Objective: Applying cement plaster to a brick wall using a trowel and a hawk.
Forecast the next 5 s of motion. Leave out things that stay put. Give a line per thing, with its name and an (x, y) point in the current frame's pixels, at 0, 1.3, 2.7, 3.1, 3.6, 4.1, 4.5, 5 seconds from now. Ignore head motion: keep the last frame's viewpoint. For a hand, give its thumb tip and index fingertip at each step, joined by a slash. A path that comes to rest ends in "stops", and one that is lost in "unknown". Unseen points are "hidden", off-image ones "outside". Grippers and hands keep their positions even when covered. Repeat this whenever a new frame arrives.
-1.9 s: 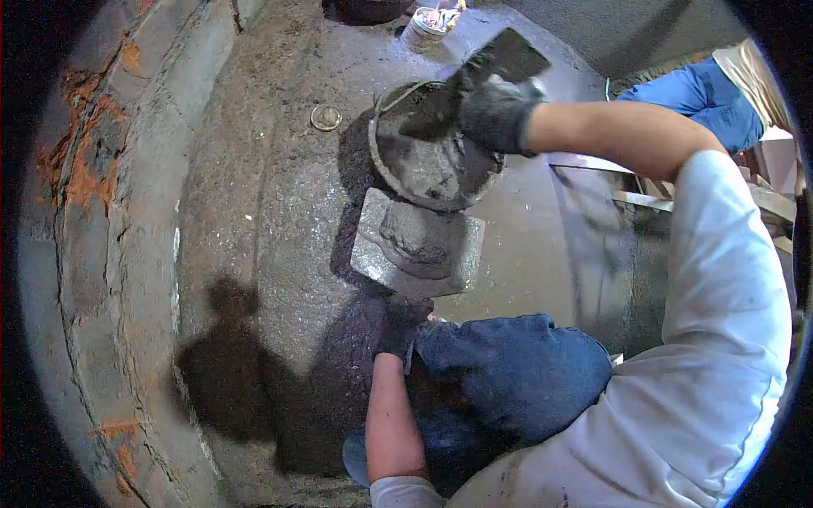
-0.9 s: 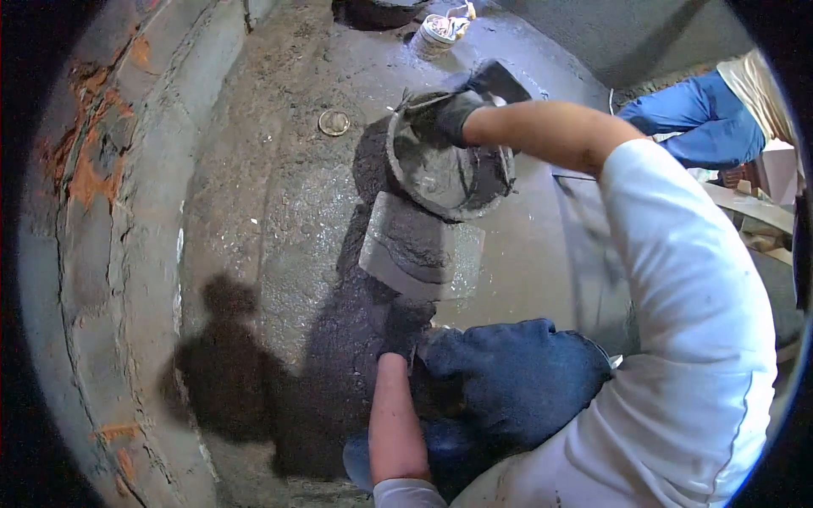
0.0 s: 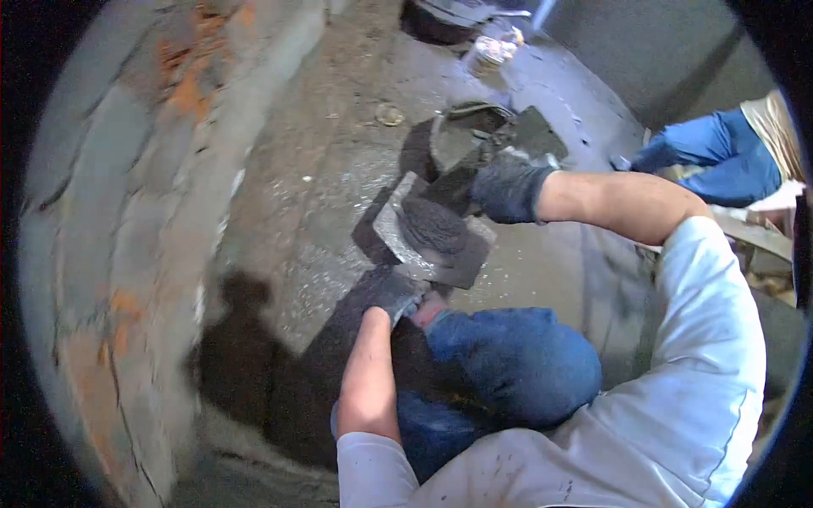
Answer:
rectangular steel plastering trowel: (495, 159) hidden hidden hidden hidden (584, 326) (575, 288) (487, 233)
square plaster hawk with orange and white handle: (432, 235) outside (147, 495) (141, 479) (175, 463) (223, 340) (296, 247) (364, 264)
left hand: (428, 286)/(423, 288) outside (209, 494)/(223, 488) (211, 461)/(219, 463) (217, 448)/(232, 451) (285, 350)/(289, 365) (327, 306)/(322, 309) (331, 282)/(332, 283)

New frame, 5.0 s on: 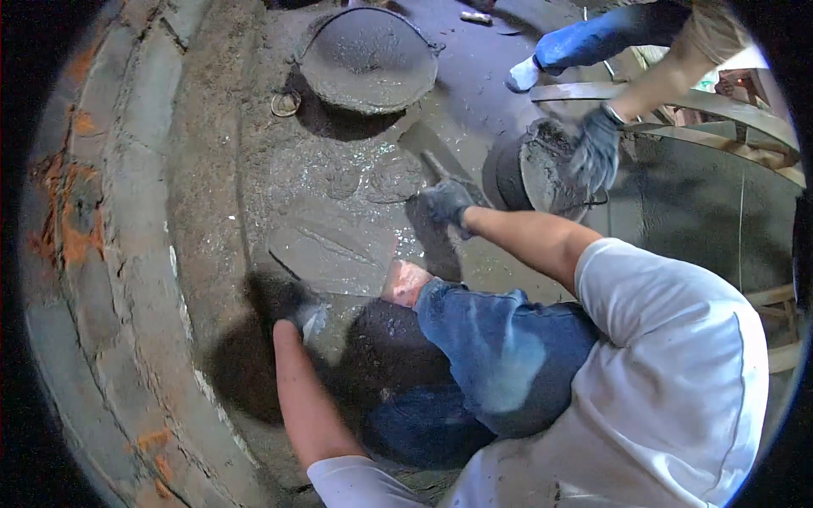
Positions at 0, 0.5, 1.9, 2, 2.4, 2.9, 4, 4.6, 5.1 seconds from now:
rectangular steel plastering trowel: (445, 171) (366, 220) (423, 51) (434, 57) outside outside hidden hidden hidden
square plaster hawk with orange and white handle: (333, 251) (328, 245) (371, 160) (375, 159) (334, 168) (111, 473) hidden hidden hidden
left hand: (309, 285)/(311, 284) (329, 296)/(322, 292) (385, 220)/(379, 213) (387, 218)/(374, 212) (374, 253)/(367, 247) (290, 471)/(286, 453) unknown
right hand: (428, 203)/(432, 205) (365, 255)/(376, 250) (445, 93)/(449, 87) (461, 101)/(462, 94) (533, 28)/(557, 18) (438, 480)/(349, 506) unknown

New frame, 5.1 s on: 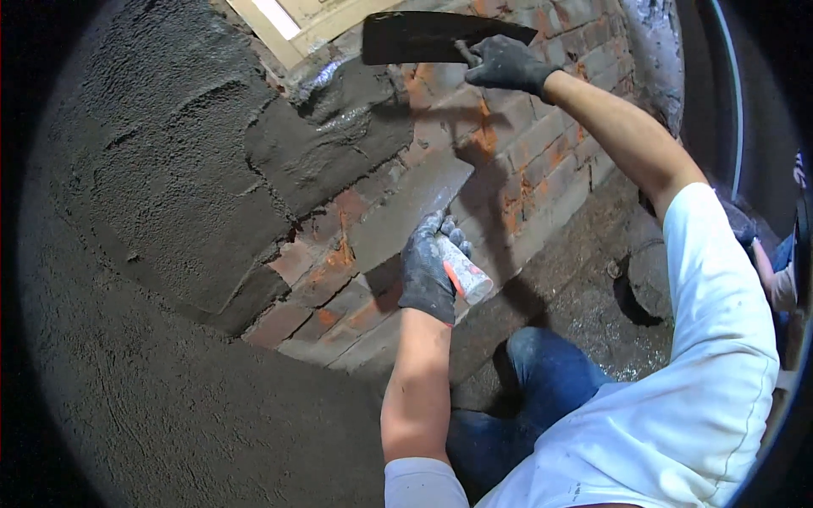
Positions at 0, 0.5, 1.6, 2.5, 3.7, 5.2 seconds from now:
rectangular steel plastering trowel: (445, 37) (390, 69) (386, 26) (387, 106) (383, 98) (438, 210)
square plaster hawk with orange and white handle: (409, 211) (405, 211) (410, 213) (416, 222) (419, 263) (423, 292)
left hand: (436, 213)/(443, 218) (438, 215)/(447, 218) (441, 227)/(444, 229) (455, 242)/(463, 240) (455, 299)/(455, 293) (455, 319)/(454, 323)
right hand: (471, 70)/(479, 64) (378, 61)/(397, 62) (409, 47)/(412, 42) (419, 142)/(421, 138) (409, 135)/(411, 126) (468, 254)/(468, 246)

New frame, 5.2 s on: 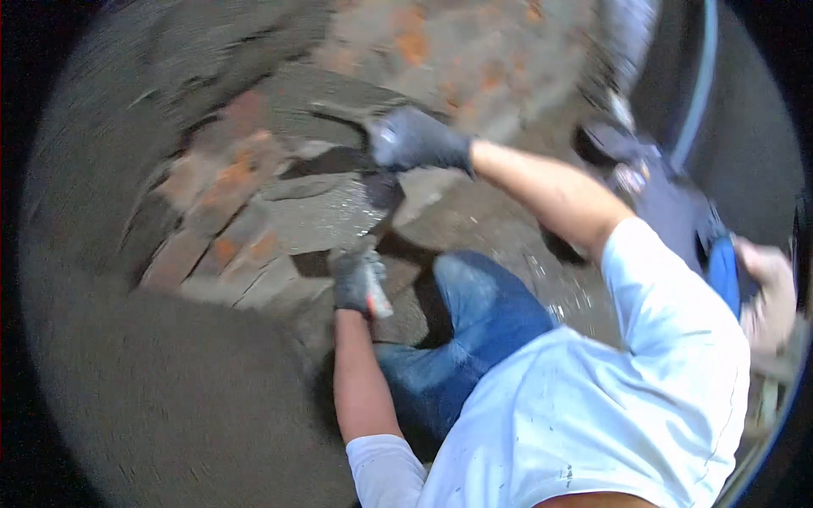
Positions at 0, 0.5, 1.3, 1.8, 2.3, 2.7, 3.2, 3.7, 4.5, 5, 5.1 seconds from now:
rectangular steel plastering trowel: (356, 112) (568, 230) (610, 205) (584, 216) (582, 183) (463, 210) (282, 149) (201, 131) (289, 166) (323, 194) (312, 175)
square plaster hawk with orange and white handle: (333, 212) (433, 241) (545, 286) (537, 278) (501, 243) (396, 191) (330, 228) (308, 207) (306, 225) (298, 219) (328, 234)
left hand: (371, 243)/(369, 248) (432, 286)/(431, 288) (529, 322)/(525, 320) (520, 306)/(515, 305) (489, 285)/(489, 284) (414, 264)/(414, 266) (350, 285)/(354, 283) (360, 228)/(362, 241) (361, 236)/(365, 240) (340, 268)/(343, 269) (369, 274)/(363, 272)
right hand: (388, 163)/(389, 155) (575, 250)/(575, 252) (603, 230)/(600, 229) (576, 240)/(574, 236) (590, 227)/(603, 225) (473, 251)/(481, 236) (312, 182)/(319, 160) (227, 150)/(233, 135) (311, 178)/(318, 162) (366, 203)/(366, 185) (349, 213)/(353, 198)

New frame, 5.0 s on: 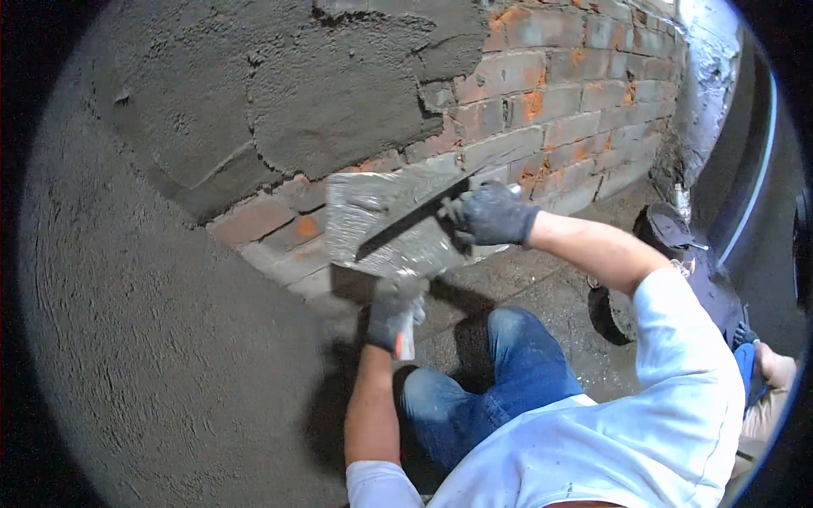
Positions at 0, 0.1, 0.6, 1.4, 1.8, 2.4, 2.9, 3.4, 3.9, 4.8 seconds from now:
rectangular steel plastering trowel: (426, 210) (422, 190) (460, 152) (447, 86) (467, 5) (549, 145) (656, 316) (634, 287) (628, 287) (573, 286)
square plaster hawk with orange and white handle: (391, 225) (414, 248) (430, 207) (466, 201) (469, 200) (445, 192) (522, 326) (563, 334) (567, 332) (503, 276)
left hand: (416, 282)/(418, 284) (441, 295)/(434, 292) (449, 263)/(446, 265) (504, 235)/(502, 240) (511, 227)/(512, 235) (493, 213)/(490, 223) (507, 358)/(501, 357) (540, 353)/(537, 351) (545, 352)/(540, 348) (509, 324)/(505, 326)
right hand: (463, 230)/(466, 215) (445, 234)/(452, 222) (489, 188)/(497, 174) (475, 112)/(481, 105) (486, 40)/(497, 34) (551, 196)/(561, 195) (652, 326)/(656, 324) (627, 305)/(628, 303) (614, 300)/(614, 294) (572, 326)/(580, 325)

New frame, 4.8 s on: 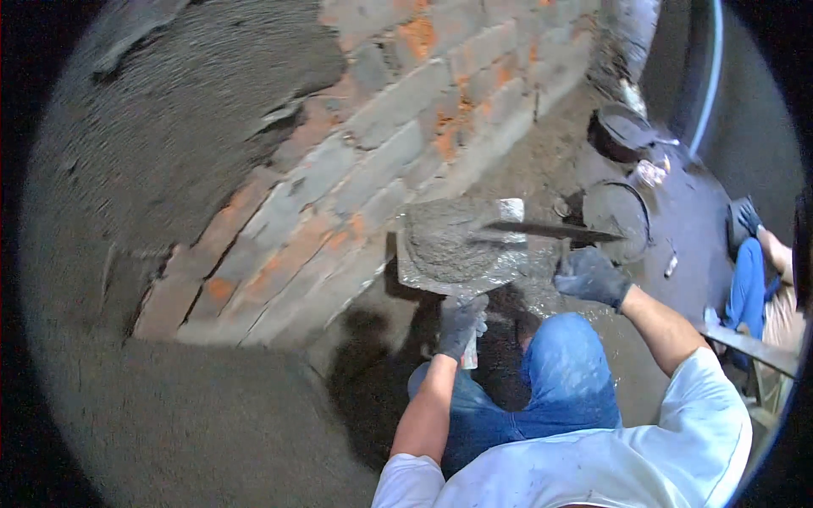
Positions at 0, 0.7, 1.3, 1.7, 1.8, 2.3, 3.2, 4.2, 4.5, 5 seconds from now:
rectangular steel plastering trowel: (549, 232) (290, 280) (192, 266) (122, 181) (115, 163) (229, 227) (314, 281) (237, 295) (189, 298) (121, 209)
square plaster hawk with orange and white handle: (461, 244) (306, 337) (294, 299) (295, 300) (293, 304) (309, 279) (292, 302) (293, 337) (273, 329) (273, 313)
left hand: (486, 298)/(482, 299) (329, 372)/(319, 367) (339, 329)/(345, 337) (341, 329)/(346, 332) (340, 329)/(344, 331) (359, 311)/(361, 315) (338, 329)/(343, 331) (325, 373)/(323, 375) (318, 361)/(321, 364) (308, 354)/(315, 356)
right hand: (561, 282)/(570, 276) (319, 300)/(297, 278) (214, 292)/(219, 273) (150, 232)/(161, 207) (149, 215)/(163, 186) (256, 258)/(263, 229) (355, 292)/(359, 274) (264, 321)/(243, 301) (213, 325)/(215, 310) (148, 270)/(150, 260)

